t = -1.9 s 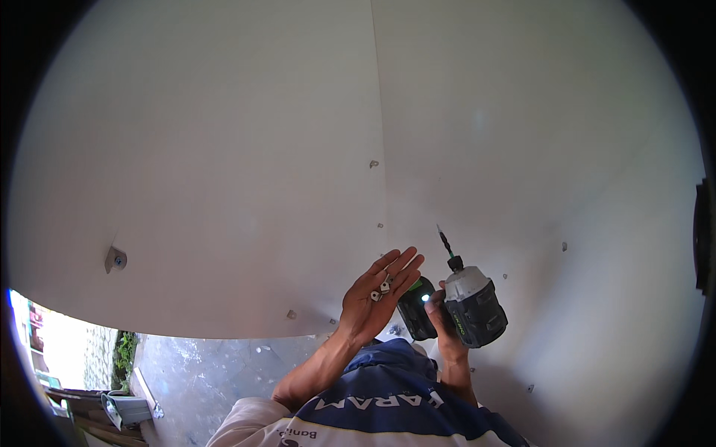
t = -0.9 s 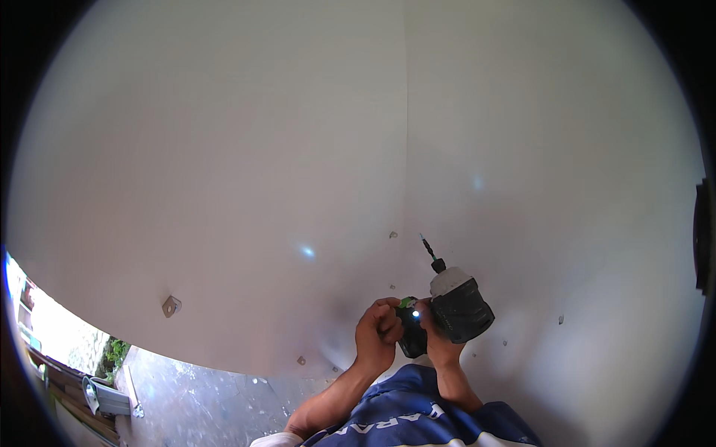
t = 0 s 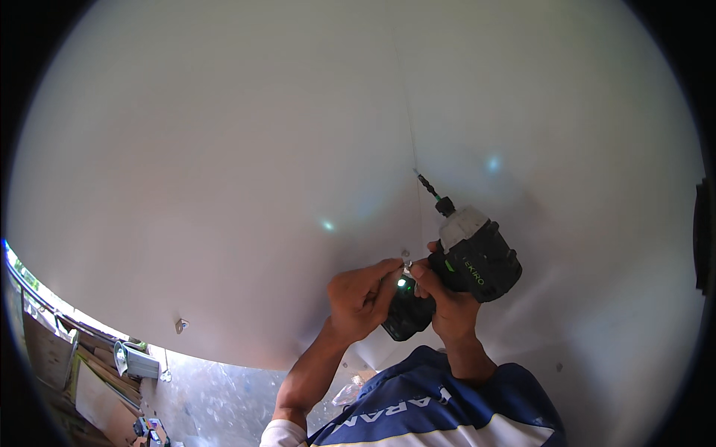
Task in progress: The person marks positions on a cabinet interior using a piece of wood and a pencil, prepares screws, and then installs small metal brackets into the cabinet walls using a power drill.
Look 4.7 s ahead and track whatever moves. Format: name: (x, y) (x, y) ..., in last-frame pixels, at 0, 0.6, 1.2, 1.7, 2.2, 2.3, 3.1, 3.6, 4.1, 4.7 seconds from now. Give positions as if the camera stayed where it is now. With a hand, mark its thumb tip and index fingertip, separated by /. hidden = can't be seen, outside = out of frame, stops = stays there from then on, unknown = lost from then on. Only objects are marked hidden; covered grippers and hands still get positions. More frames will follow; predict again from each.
black and grey cordless drill: (472, 257) (481, 254) (478, 249) (473, 245) (471, 236) (470, 235) (470, 233) (462, 239) (458, 240) (451, 241)
small metal angle bracket: (406, 267) (361, 146) (356, 145) (369, 156) (377, 165) (377, 166) (381, 170) (379, 176) (377, 177) (373, 177)
small silver screw: (416, 171) (405, 176) (392, 178) (383, 178) (386, 174) (387, 174) (386, 173) (380, 181) stops
left hand: (393, 269)/(397, 260) (352, 151)/(355, 144) (349, 145)/(352, 137) (366, 161)/(369, 151) (375, 169)/(377, 159) (375, 169)/(378, 160) (379, 172)/(381, 162) (376, 180)/(377, 170) (373, 182)/(376, 170) (369, 181)/(372, 170)
right hand: (419, 268)/(430, 249) (440, 271)/(443, 252) (453, 274)/(445, 258) (447, 272)/(448, 246) (448, 265)/(456, 232) (448, 263)/(456, 230) (447, 260)/(453, 230) (441, 265)/(449, 235) (438, 278)/(441, 245) (435, 274)/(440, 247)

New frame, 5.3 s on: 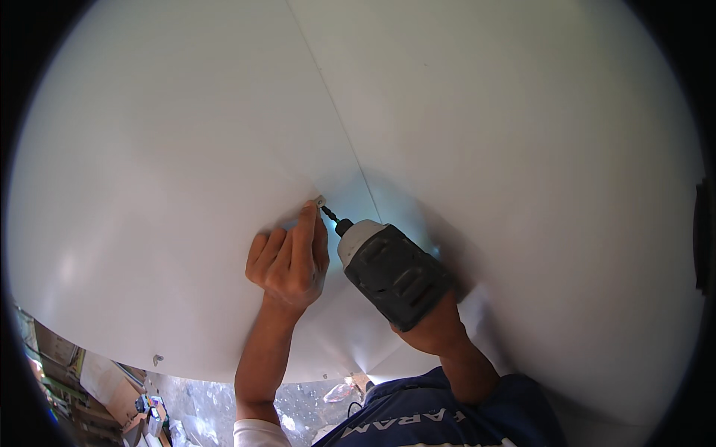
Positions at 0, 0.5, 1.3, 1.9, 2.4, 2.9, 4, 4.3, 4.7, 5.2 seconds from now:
black and grey cordless drill: (394, 273) (387, 272) (442, 342) (432, 340) (444, 357) (415, 437) outside outside outside outside
small metal angle bracket: (320, 201) (318, 201) outside stops
left hand: (309, 211)/(307, 201) (311, 210)/(307, 200) (313, 297)/(330, 290) (359, 276)/(375, 262) (363, 306)/(371, 313) (374, 366)/(370, 369) (391, 355)/(388, 351) (391, 353)/(386, 352) (387, 337)/(387, 342) (402, 350)/(401, 347)
right hand: (378, 304)/(384, 274) (367, 304)/(378, 270) (406, 351)/(417, 335) (402, 346)/(418, 329) (415, 355)/(429, 348) (392, 438)/(399, 434) outside outside outside outside

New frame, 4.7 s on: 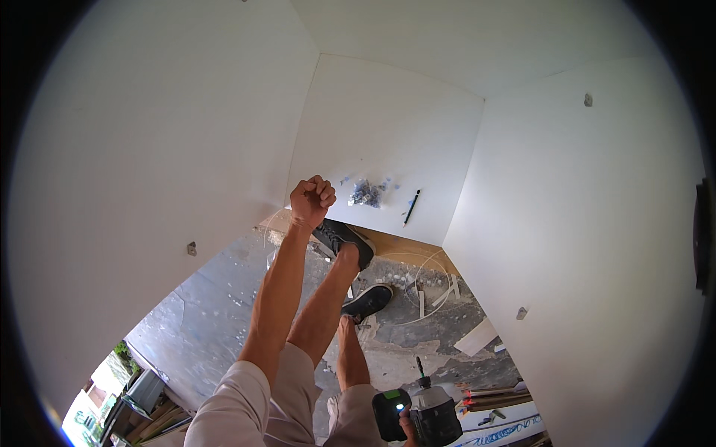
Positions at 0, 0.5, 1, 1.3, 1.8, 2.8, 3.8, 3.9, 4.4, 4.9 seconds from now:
black and grey cordless drill: (428, 416) (426, 413) (438, 414) outside hidden hidden hidden hidden hidden hidden
left hand: (314, 179)/(318, 188) (344, 185)/(341, 181) (381, 295)/(385, 295) unknown
right hand: (406, 426)/(400, 414) (403, 420)/(400, 408) (406, 416)/(410, 403) outside unknown

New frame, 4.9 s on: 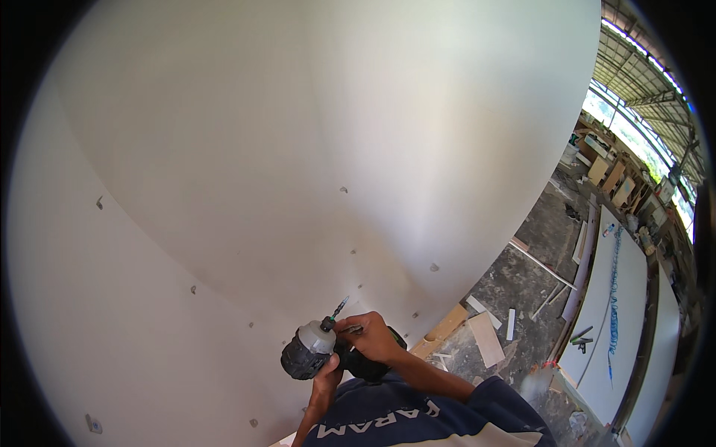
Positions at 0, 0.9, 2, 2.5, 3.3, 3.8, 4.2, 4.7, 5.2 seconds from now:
black and grey cordless drill: (312, 350) (315, 344) (318, 330) (344, 313) (423, 264) (445, 255) (448, 252) (455, 246) (466, 242)
small metal angle bracket: (354, 329) (401, 293) (589, 238) (593, 161) (556, 128) (559, 129) stops
small silver screw: (347, 297) (338, 276) (352, 235) (420, 198) (525, 161) (537, 153) (541, 146) (543, 140) (556, 136)
left hand: (332, 360)/(334, 324) (350, 352)/(347, 330) (361, 346)/(350, 310) (392, 340)/(391, 297) (450, 307)/(444, 262) (465, 304)/(454, 239) (465, 302)/(456, 235) (473, 292)/(463, 237) (486, 294)/(469, 233)
right hand: (339, 334)/(335, 329) (410, 295)/(406, 283) (591, 251)/(606, 235) (608, 179)/(616, 176) (581, 143)/(580, 137) stops

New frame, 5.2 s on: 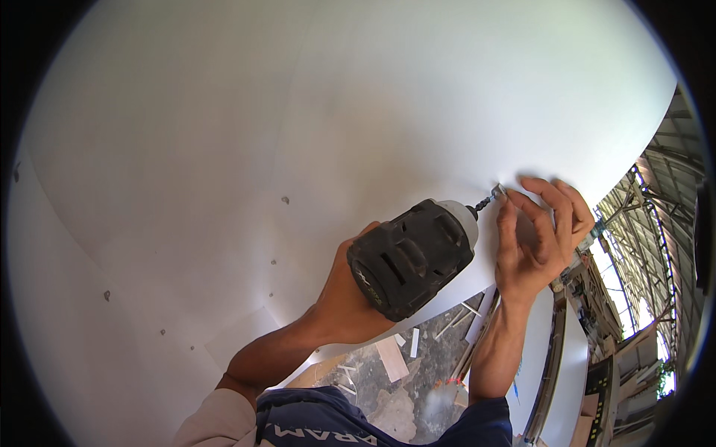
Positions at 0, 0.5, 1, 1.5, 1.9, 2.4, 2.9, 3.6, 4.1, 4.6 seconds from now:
black and grey cordless drill: (412, 257) (414, 253) (417, 253) (419, 248) (420, 247) (420, 242) (423, 250) (422, 249) (420, 242) (428, 243)
left hand: (423, 297)/(415, 250) (420, 292)/(416, 250) (423, 291)/(417, 243) (422, 288)/(421, 243) (424, 286)/(422, 246) (422, 274)/(422, 243) (424, 281)/(427, 255) (420, 283)/(427, 260) (420, 288)/(431, 251) (426, 279)/(432, 263)

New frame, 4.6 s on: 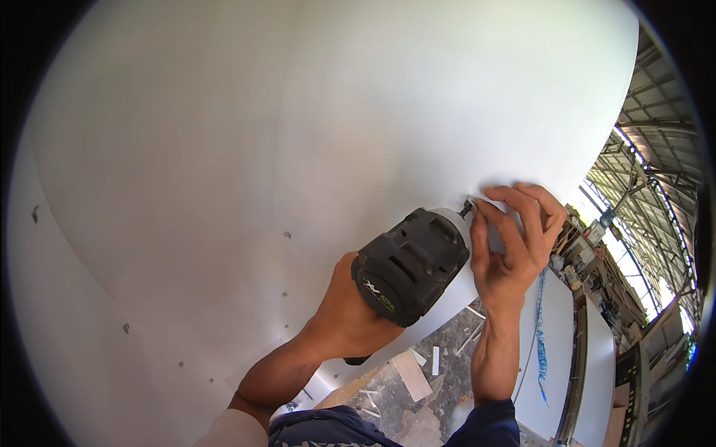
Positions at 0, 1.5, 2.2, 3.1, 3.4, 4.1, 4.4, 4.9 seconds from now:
black and grey cordless drill: (411, 266) (312, 306) (304, 309) (309, 320) (301, 316) (297, 313) (309, 318) (418, 390)
left hand: (412, 300)/(416, 285) (335, 345)/(332, 315) (320, 346)/(324, 311) (324, 352)/(329, 320) (323, 351)/(324, 317) (319, 350)/(319, 311) (330, 357)/(332, 316) (432, 404)/(419, 363)
right hand: (484, 218)/(487, 209) (489, 217)/(478, 204) (489, 219)/(481, 199) (490, 220)/(482, 196) (490, 214)/(480, 193) (489, 206)/(490, 201) (497, 217)/(501, 201) (372, 426)/(378, 385)

